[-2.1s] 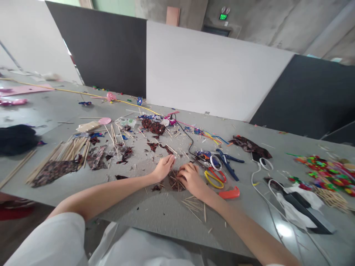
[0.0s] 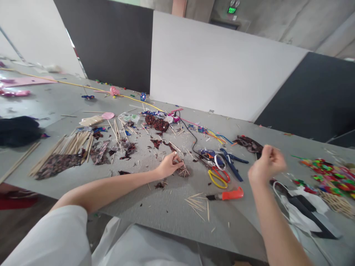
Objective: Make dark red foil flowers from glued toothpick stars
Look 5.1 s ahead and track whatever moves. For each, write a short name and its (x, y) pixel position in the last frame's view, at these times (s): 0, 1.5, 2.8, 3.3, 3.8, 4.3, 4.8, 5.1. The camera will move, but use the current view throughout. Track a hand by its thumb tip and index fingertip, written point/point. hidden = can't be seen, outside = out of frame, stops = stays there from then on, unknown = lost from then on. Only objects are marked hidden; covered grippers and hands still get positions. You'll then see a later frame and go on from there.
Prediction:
dark red foil disc with toothpick star: (184, 170) (189, 178) (190, 177) (191, 179) (190, 179) (187, 173) (185, 171) (186, 170)
white-handled scissors: (219, 162) (219, 162) (219, 162) (219, 162) (219, 162) (219, 160) (225, 154) (231, 158)
thin wooden stick with white tip: (177, 155) (178, 161) (180, 162) (181, 163) (180, 164) (178, 161) stops
left hand: (185, 164)/(175, 161) (188, 172)/(176, 166) (189, 174)/(180, 166) (191, 176)/(180, 168) (191, 176)/(180, 169) (188, 170)/(177, 165) (186, 167)/(176, 163) (186, 167)/(177, 164)
right hand: (267, 148)/(261, 145) (190, 169)/(189, 175) (191, 171)/(189, 175) (190, 172)/(190, 178) (190, 173)/(189, 179) (214, 161)/(217, 159) (222, 159)/(222, 158) (224, 158)/(228, 155)

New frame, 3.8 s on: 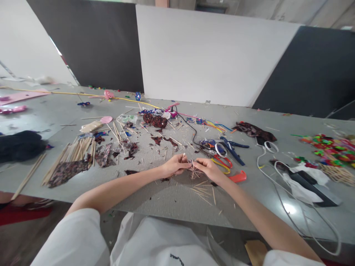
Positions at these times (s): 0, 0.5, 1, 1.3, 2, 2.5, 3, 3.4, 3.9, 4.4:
dark red foil disc with toothpick star: (194, 169) (190, 163) stops
blue hot glue gun: (209, 145) (209, 145) (209, 145) (209, 145) (218, 144) (227, 139) (216, 145) (208, 149) stops
white-handled scissors: (221, 149) (220, 147) (225, 141) (230, 144) (236, 144) stops
thin wooden stick with white tip: (183, 157) (180, 153) stops
left hand: (194, 166)/(183, 162) (191, 160)/(180, 158) (189, 158)/(179, 157) stops
right hand: (193, 163)/(193, 169) (216, 150)/(218, 147) (222, 146)/(223, 146) (225, 146)/(229, 142) (215, 145)/(217, 144) (230, 137)/(227, 142) unknown

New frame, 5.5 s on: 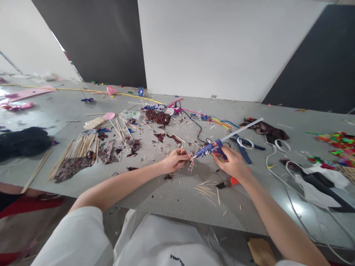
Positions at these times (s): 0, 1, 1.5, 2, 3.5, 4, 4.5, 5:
dark red foil disc with toothpick star: (191, 162) (192, 162) (191, 162) (192, 163) (194, 164) (196, 163) (197, 166) (198, 165)
right hand: (214, 155)/(214, 150) (215, 155)/(215, 149) (216, 155)/(215, 149) (216, 156)/(215, 150) (201, 159)/(200, 165) (199, 159)/(198, 164) (200, 159)/(200, 167) (202, 157)/(201, 164)

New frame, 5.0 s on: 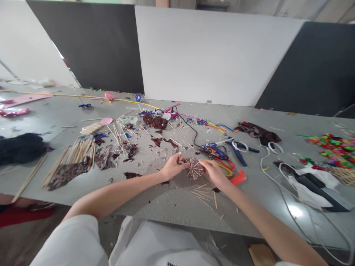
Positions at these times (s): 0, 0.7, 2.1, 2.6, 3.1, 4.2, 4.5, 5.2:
dark red foil disc with toothpick star: (195, 168) (193, 167) (192, 166) (193, 164) (195, 161) (198, 166) (198, 168) (202, 168)
left hand: (193, 163)/(180, 162) (192, 162)/(180, 161) (187, 156)/(182, 159) (184, 153)/(185, 156) (182, 152)/(184, 159) (179, 149)/(180, 154) (182, 151)/(182, 156) (182, 152)/(183, 157)
right hand: (198, 161)/(197, 167) (196, 162)/(193, 164) (197, 161)/(192, 161) (198, 160)/(195, 159) (201, 158)/(198, 157) (200, 160)/(197, 162) (202, 160)/(196, 164) (203, 158)/(199, 153)

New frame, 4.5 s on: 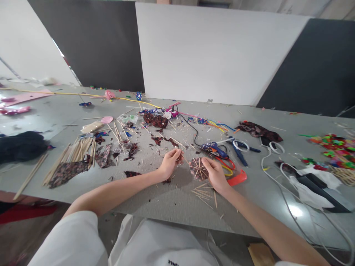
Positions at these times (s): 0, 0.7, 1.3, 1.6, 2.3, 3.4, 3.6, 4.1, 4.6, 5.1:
dark red foil disc with toothpick star: (199, 168) (203, 168) (204, 163) (195, 164) stops
thin wooden stick with white tip: (183, 156) (184, 157) (183, 156) (182, 154) (197, 159) (202, 160) stops
left hand: (182, 150)/(183, 155) (183, 151)/(183, 156) (181, 149)/(182, 154) (176, 146)/(179, 150) (190, 163)/(194, 158) (188, 166)/(187, 164) (186, 164)/(186, 165) (180, 153)/(180, 155) (161, 126)/(161, 132) (161, 123)/(160, 121)
right hand: (202, 160)/(196, 164) (204, 157)/(200, 152) (204, 157)/(202, 150) (198, 170)/(196, 152) (195, 167)/(193, 170) (197, 162)/(194, 165) stops

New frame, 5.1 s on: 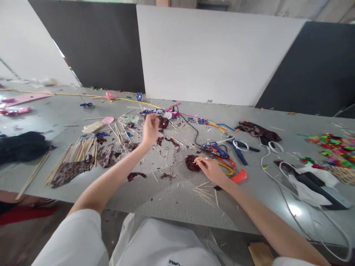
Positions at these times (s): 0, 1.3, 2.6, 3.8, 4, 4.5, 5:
left hand: (163, 123)/(161, 121) (187, 162)/(187, 162) (186, 158)/(188, 157) (188, 153)/(184, 152) (189, 154)/(186, 153) (190, 161)/(189, 155) (188, 157)/(186, 154)

